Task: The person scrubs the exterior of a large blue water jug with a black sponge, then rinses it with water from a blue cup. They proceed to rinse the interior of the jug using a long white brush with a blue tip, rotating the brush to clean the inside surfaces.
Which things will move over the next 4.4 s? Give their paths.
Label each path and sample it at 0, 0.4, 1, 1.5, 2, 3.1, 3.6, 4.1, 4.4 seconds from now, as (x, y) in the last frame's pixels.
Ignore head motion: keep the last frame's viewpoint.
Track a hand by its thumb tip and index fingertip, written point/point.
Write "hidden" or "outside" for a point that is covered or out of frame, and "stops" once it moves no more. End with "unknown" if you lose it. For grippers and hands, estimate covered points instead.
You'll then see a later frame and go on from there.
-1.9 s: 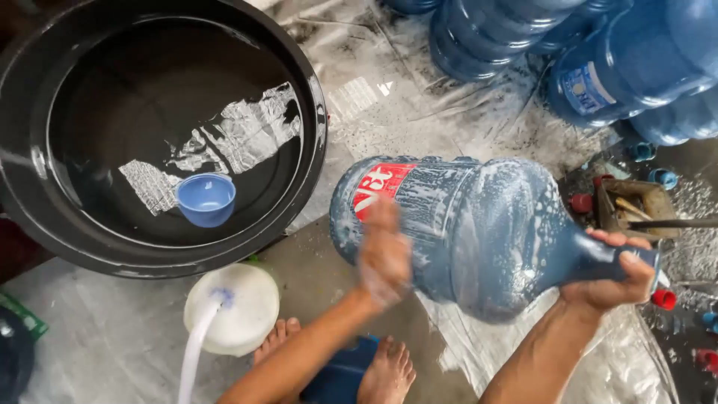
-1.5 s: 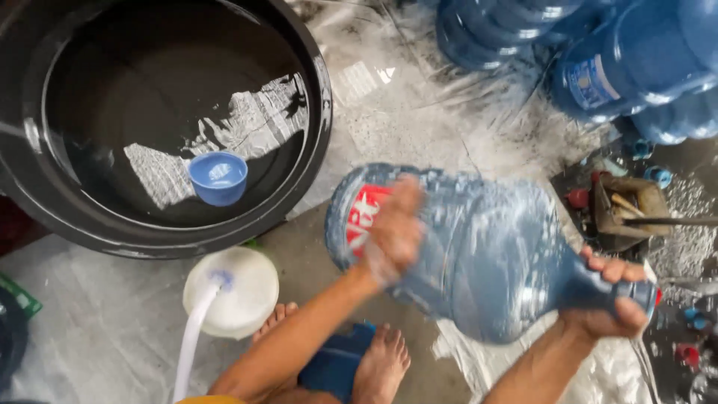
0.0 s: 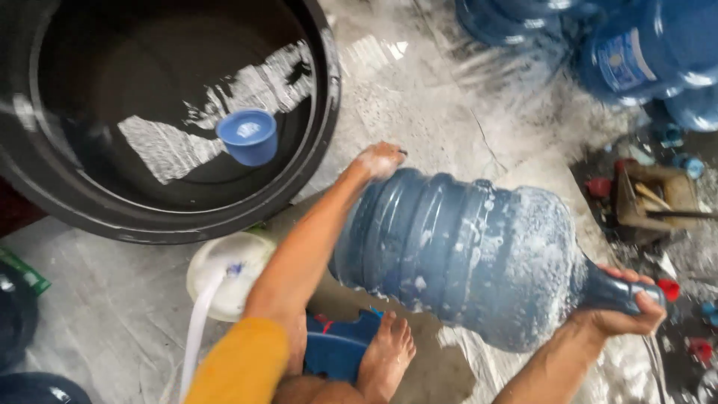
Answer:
large blue water jug with red label: (471, 258) (483, 239) (481, 241) (467, 244) (462, 227) (464, 223) (466, 202) (476, 205) (480, 239)
black sponge: (402, 153) (405, 148) (412, 138) (422, 146) (423, 130) (411, 243) (408, 239) (406, 236) (267, 258)
left hand: (399, 155)/(399, 148) (383, 202)/(381, 177) (411, 169)/(416, 138) (407, 167)/(415, 159) (422, 148)/(422, 127) (421, 251)/(421, 210) (459, 234)/(470, 192) (399, 274)/(400, 225) (272, 265)/(270, 252)
right hand: (645, 293)/(640, 279) (648, 277)/(639, 268) (647, 284)/(634, 277) (642, 280)/(636, 269) (639, 264)/(630, 260) (633, 264)/(633, 260) (629, 263)/(630, 253) (634, 285)/(626, 280) (664, 288)/(653, 289)

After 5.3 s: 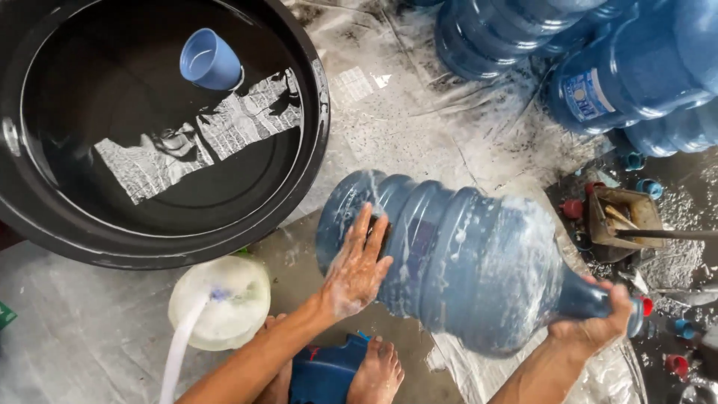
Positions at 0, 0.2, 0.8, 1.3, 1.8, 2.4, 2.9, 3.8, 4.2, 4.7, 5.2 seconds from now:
large blue water jug with red label: (458, 264) (454, 274) (445, 289) (441, 272) (438, 283) (441, 270) (449, 284) (452, 286) (456, 275) (474, 238) (471, 255)
black sponge: (376, 238) (407, 179) (424, 209) (401, 238) (429, 294) (446, 190) hidden hidden hidden (385, 169) (368, 218)
left hand: (387, 255)/(385, 216) (405, 187)/(402, 178) (428, 212)/(426, 185) (405, 249)/(407, 215) (438, 274)/(442, 226) (452, 218)/(443, 195) (435, 192)/(421, 188) (372, 265)/(376, 227) (382, 258)/(382, 221) (386, 187)/(387, 151) (369, 228)/(370, 195)
right hand: (619, 289)/(620, 288) (611, 296)/(619, 288) (607, 301)/(616, 290) (600, 266)/(604, 256) (598, 271)/(599, 261) (599, 271)/(605, 266) (606, 292)/(608, 285) (599, 300)/(596, 296) (593, 299)/(584, 299) (612, 313)/(624, 299) (622, 296)/(621, 285)

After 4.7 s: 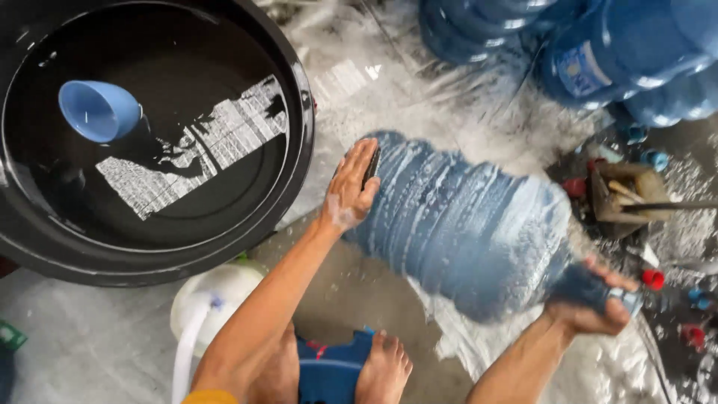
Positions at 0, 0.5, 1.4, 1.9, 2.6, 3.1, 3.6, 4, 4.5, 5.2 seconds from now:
large blue water jug with red label: (469, 228) (468, 246) (446, 244) (448, 246) (446, 263) (445, 284) (435, 263) (428, 227) (432, 248) (463, 247)
black sponge: (371, 165) (358, 217) (391, 274) (431, 200) hidden hidden (403, 192) (421, 186) (448, 177) (253, 301)
left hand: (374, 183)/(372, 146) (359, 227)/(357, 193) (397, 269)/(397, 236) (436, 230)/(439, 180) (385, 221)/(379, 214) (419, 210)/(422, 192) (409, 211)/(409, 182) (510, 247)/(537, 199) (450, 194)/(450, 153) (259, 313)/(256, 289)
right hand: (614, 295)/(625, 279) (623, 277)/(622, 265) (602, 244)/(613, 244) (601, 250)/(617, 247) (602, 280)/(616, 269) (604, 294)/(612, 276) (594, 270)/(610, 251) (588, 222)/(605, 219) (591, 252)/(602, 252) (575, 257)/(604, 254)

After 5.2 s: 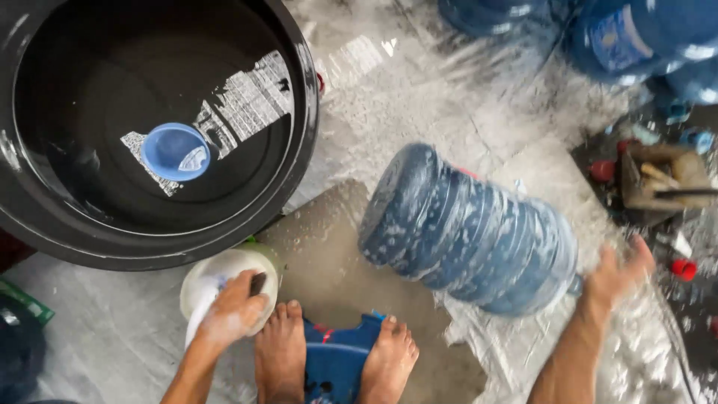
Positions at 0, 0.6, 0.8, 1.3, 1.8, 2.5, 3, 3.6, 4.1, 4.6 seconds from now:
large blue water jug with red label: (471, 236) (486, 216) (489, 215) (495, 234) (454, 233) (445, 214) (464, 209) (485, 216) (496, 225) (490, 233)
black sponge: (257, 284) (267, 280) (390, 221) (419, 213) (386, 180) (391, 196) (378, 235) (414, 179) (412, 223) (426, 151)
left hand: (262, 297)/(260, 273) (283, 288)/(276, 269) (380, 255)/(383, 217) (434, 221)/(452, 177) (386, 185)/(382, 166) (392, 213)/(382, 184) (386, 231)/(380, 201) (434, 198)/(437, 165) (427, 231)/(448, 198) (429, 173)/(430, 148)
right hand: (592, 249)/(625, 246) (465, 156)/(476, 146) (455, 167)/(465, 150) (453, 211)/(461, 180) (442, 216)/(454, 192) (447, 206)/(454, 182) (453, 191)/(460, 165) (458, 172)/(462, 151) (459, 194)/(464, 170) (448, 233)/(458, 208)

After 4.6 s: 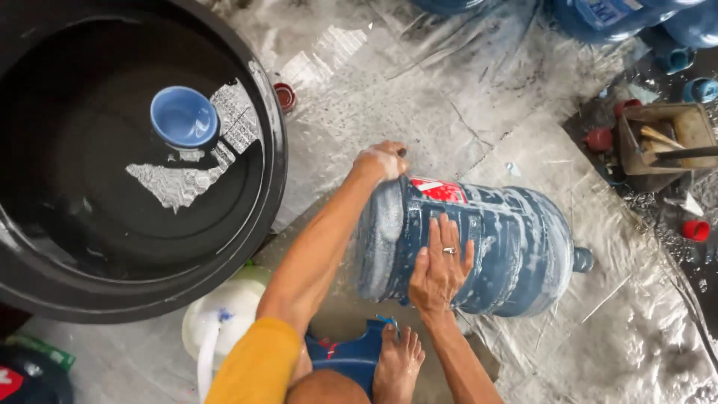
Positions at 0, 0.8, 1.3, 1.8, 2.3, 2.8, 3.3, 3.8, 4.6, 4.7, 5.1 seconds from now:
large blue water jug with red label: (466, 245) (454, 234) (442, 233) (437, 243) (445, 241) (431, 200) (450, 204) (440, 207) (445, 200) (451, 200) (465, 213)
black sponge: (401, 154) (377, 181) (401, 285) (365, 195) (342, 190) (399, 273) (357, 217) (367, 251) (400, 230) (420, 253) (354, 213)
left hand: (406, 176)/(405, 149) (400, 202)/(379, 157) (408, 292)/(416, 262) (377, 216)/(378, 193) (346, 187)/(354, 177) (406, 286)/(417, 257) (367, 227)/(362, 198) (360, 236)/(350, 229) (400, 243)/(394, 204) (418, 266)/(414, 222) (355, 201)/(358, 200)
right hand: (424, 248)/(431, 220) (431, 213)/(435, 187) (429, 281)/(435, 259) (419, 289)/(430, 265) (388, 329)/(393, 313) (429, 228)/(427, 206) (428, 223)/(427, 202) (416, 222)/(427, 201) (447, 244)/(452, 219) (456, 251)/(483, 223) (490, 268)/(495, 256)

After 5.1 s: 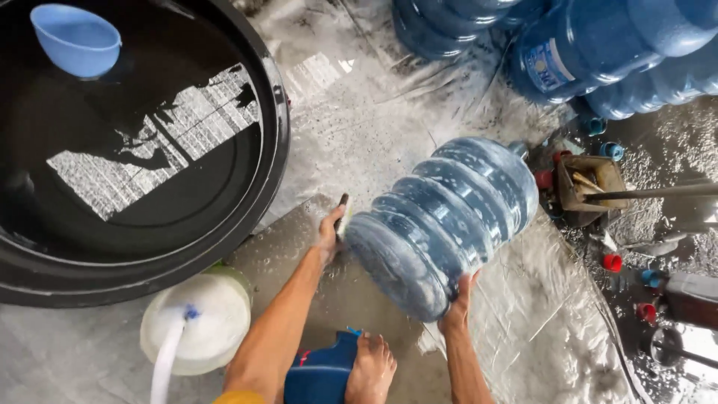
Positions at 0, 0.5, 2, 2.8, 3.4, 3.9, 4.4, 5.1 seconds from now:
large blue water jug with red label: (443, 222) (429, 236) (416, 244) (419, 223) (434, 224) (428, 206) (425, 209) (381, 216)
black sponge: (341, 215) (361, 232) (322, 267) (202, 310) hidden hidden hidden hidden
blue plastic cup: (76, 40) (76, 40) (76, 40) (76, 40) (78, 114) (325, 115) (306, 136) (343, 156)
left hand: (346, 202)/(344, 204) (368, 244)/(372, 207) (324, 266)/(316, 253) (45, 173)/(64, 200) (60, 141)/(22, 127) (300, 156)/(281, 136) (215, 142)/(212, 131) (301, 182)/(306, 151)
right hand: (465, 272)/(468, 264) (400, 255)/(435, 234) (394, 229)/(405, 214) (385, 195)/(390, 180) (368, 210)/(384, 184) (351, 189)/(360, 175) (475, 187)/(499, 169) (483, 214)/(483, 229)

